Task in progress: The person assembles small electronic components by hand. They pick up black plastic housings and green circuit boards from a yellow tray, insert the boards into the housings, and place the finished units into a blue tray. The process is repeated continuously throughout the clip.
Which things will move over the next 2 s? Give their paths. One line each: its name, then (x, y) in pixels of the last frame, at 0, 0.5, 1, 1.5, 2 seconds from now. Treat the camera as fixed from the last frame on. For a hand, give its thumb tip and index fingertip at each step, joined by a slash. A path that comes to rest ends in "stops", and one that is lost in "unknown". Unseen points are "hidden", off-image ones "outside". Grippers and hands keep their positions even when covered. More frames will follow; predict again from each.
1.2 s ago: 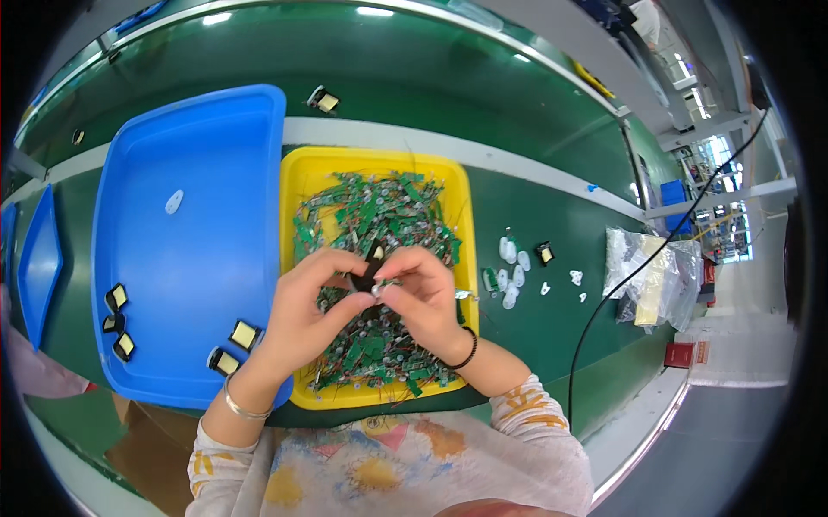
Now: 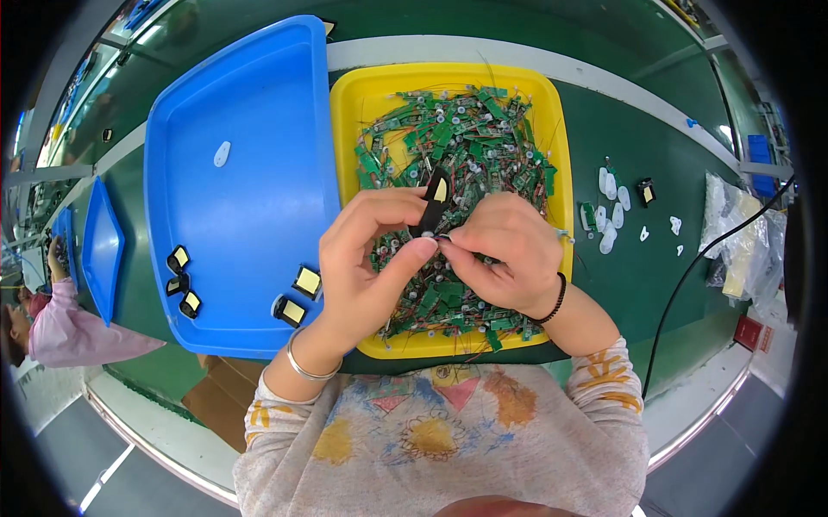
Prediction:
black plastic housing with yellow panel: (433, 204) (437, 228) (437, 211) (430, 206) (409, 210)
small green circuit board with wires: (442, 239) (437, 259) (451, 236) (453, 235) (443, 224)
left hand: (432, 243)/(421, 217) (423, 256)/(423, 235) (423, 244)/(415, 232) (427, 243)/(417, 214) (404, 214)/(389, 167)
right hand: (445, 240)/(459, 235) (432, 261)/(448, 247) (439, 245)/(453, 228) (445, 248)/(450, 223) (449, 235)/(453, 216)

